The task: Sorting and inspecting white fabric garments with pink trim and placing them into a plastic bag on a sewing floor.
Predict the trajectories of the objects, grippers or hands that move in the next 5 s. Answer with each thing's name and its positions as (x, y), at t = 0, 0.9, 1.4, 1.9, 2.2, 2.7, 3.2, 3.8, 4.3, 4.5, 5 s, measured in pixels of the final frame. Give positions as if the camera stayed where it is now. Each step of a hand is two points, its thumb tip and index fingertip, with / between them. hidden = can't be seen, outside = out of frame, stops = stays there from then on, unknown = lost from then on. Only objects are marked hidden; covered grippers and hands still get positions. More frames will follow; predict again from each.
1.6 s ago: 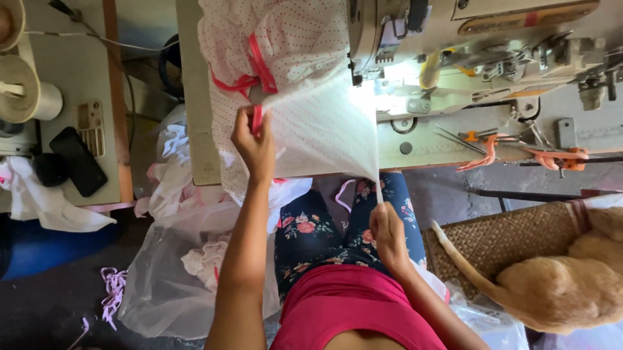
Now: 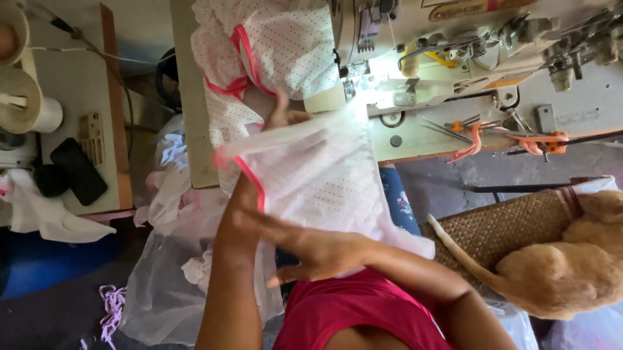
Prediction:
polka-dot garment with pink trim: (316, 180) (335, 173) (328, 143) (319, 116) (322, 138) (316, 129) (314, 107) (319, 116) (309, 86) (301, 68) (293, 47)
left hand: (291, 93)/(321, 120) (305, 112)/(299, 113) (304, 76)/(290, 82) (286, 10)/(279, 14) (276, 38)/(249, 25) (278, 109)/(277, 107) (264, 52)/(267, 64) (276, 148)/(275, 146) (258, 85)/(258, 89) (254, 60)/(253, 67) (263, 19)/(248, 20)
right hand: (278, 280)/(249, 219) (374, 185)/(364, 188) (366, 161)/(356, 170) (361, 153)/(357, 169) (358, 121)/(356, 138) (367, 159)/(360, 170) (363, 137)/(357, 154) (364, 146)/(354, 150) (372, 193)/(367, 216) (368, 173)/(363, 193) (388, 172)/(381, 161)

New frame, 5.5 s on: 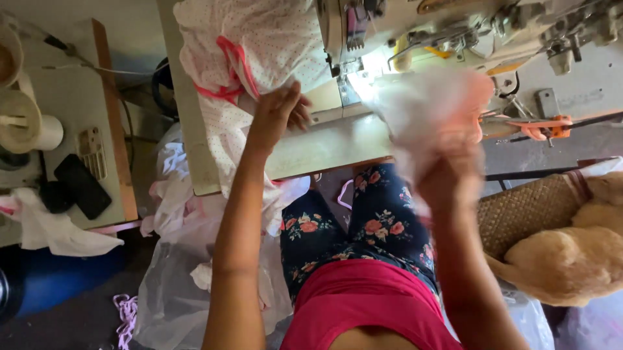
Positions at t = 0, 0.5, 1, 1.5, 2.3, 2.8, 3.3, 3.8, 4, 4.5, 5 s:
white printed garment with orange trim: (433, 122) (352, 179) (353, 184) (333, 173) (331, 157) (321, 133) (311, 122) (313, 125) (313, 120) (303, 97) (317, 106)
left hand: (296, 84)/(300, 101) (321, 139)/(312, 130) (333, 143)/(325, 139) (283, 104)/(279, 109) (302, 101)/(292, 102) (289, 50)/(278, 58) (264, 5)/(249, 6) (282, 122)/(279, 120) (271, 98)/(272, 103) (264, 83)/(247, 66) (272, 141)/(275, 140)
right hand: (434, 144)/(431, 131) (369, 150)/(376, 136) (364, 150)/(368, 145) (370, 141)/(368, 143) (372, 164)/(363, 173) (360, 158)/(361, 175) (356, 130)/(350, 145) (363, 136)/(356, 146) (363, 153)/(358, 171) (357, 121)/(357, 139) (367, 165)/(360, 180)

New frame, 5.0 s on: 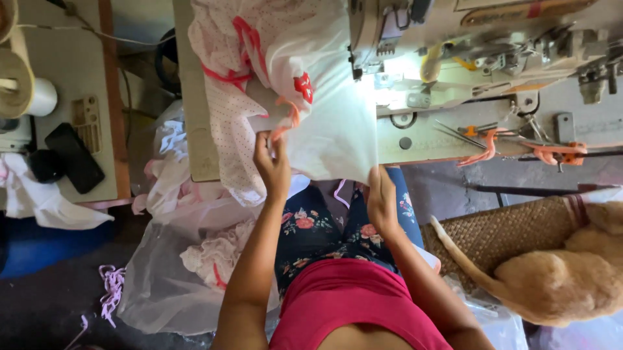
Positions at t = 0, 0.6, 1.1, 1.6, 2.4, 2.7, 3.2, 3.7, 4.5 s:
bunch of polka-dot garments with pink trim: (232, 73) (232, 73) (232, 73) (223, 99) (213, 129) (211, 126) (201, 239) (247, 229) (232, 264)
white printed garment with orange trim: (331, 107) (314, 73) (299, 71) (295, 77) (295, 77) (317, 68) (313, 96) (308, 105) (312, 110)
white printed garment with orange trim: (426, 261) (412, 242) (400, 226) (384, 196) stops
small thread snips: hidden hidden hidden hidden (300, 150) (295, 109) (301, 136) (307, 145) (248, 211)
left hand: (278, 136)/(281, 135) (261, 66)/(263, 73) (257, 56)/(253, 51) unknown
right hand: (373, 171)/(364, 185) (370, 163)/(366, 184) (384, 124)/(390, 138) (460, 54)/(466, 60) (278, 151)/(273, 140) (289, 113)/(285, 96) (292, 137)/(290, 131) (295, 141)/(294, 138) (247, 211)/(254, 216)

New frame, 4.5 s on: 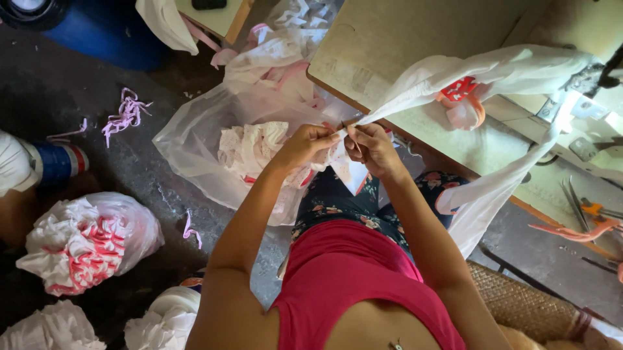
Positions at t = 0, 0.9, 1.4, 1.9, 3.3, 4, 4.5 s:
bunch of polka-dot garments with pink trim: (343, 163) (296, 138) (318, 137) (218, 156) (254, 180) hidden hidden
clear plastic bag of finished garments: (243, 151) (243, 151) (243, 151) (243, 151) (236, 173) (194, 178) (144, 80)
left hand: (340, 138)/(339, 146) (254, 116)/(254, 122) (309, 149)/(302, 138) (202, 136)/(177, 137) (262, 195)/(274, 203) (174, 181)/(165, 186) (120, 79)/(116, 73)
right hand: (350, 127)/(351, 137) outside (576, 207)/(560, 195) (345, 141)/(349, 121) (294, 198)/(288, 199) (365, 139)/(356, 138) (428, 161)/(419, 155)

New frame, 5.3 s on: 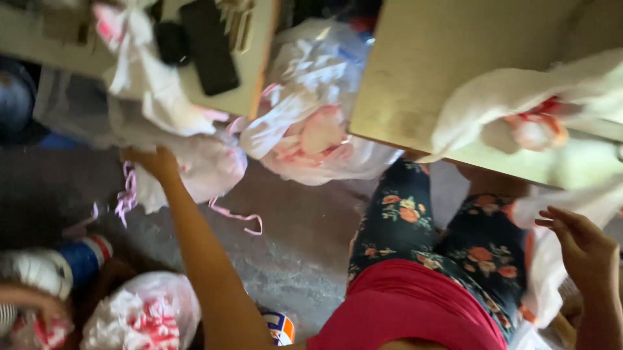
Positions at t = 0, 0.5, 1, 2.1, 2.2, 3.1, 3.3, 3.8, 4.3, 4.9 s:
white printed garment with orange trim: (555, 238) (555, 238) (555, 238) (555, 238) (555, 238) (555, 238) (555, 238) (594, 269) (567, 175) (550, 197)
clear plastic bag of finished garments: (180, 156) (188, 167) stops
clear plastic bag of fabric pieces: (311, 112) (319, 113) (309, 130) (328, 185) (333, 182) (359, 167) stops
left hand: (160, 138)/(130, 142) (294, 145)/(291, 148) (277, 170)/(268, 153) (279, 202)/(253, 199) (284, 163)/(255, 156) (377, 212)/(366, 189) (466, 210)/(434, 210) outside (616, 114)/(595, 113) (607, 128)/(596, 122)
right hand: (554, 222)/(549, 213) (565, 255)/(557, 244) (532, 247)/(523, 235) (397, 224)/(396, 213) (399, 222)/(397, 210) (516, 262)/(502, 235) (619, 270)/(607, 263) outside/(602, 342) outside/(622, 163) (571, 208)/(544, 213)

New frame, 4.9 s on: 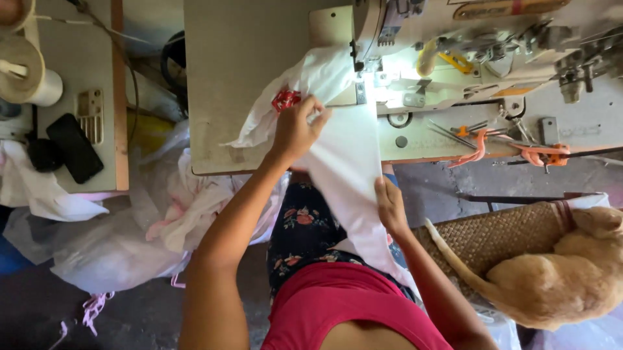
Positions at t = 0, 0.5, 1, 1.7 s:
white printed garment with orange trim: (352, 175) (344, 152) (331, 132) (336, 136)
left hand: (331, 115)/(322, 114) (323, 76)/(311, 78) (324, 17)/(309, 22) (299, 124)/(295, 134)
right hand: (380, 178)/(371, 189) (374, 152)/(368, 165) (366, 147)/(362, 165) (372, 144)/(370, 163)

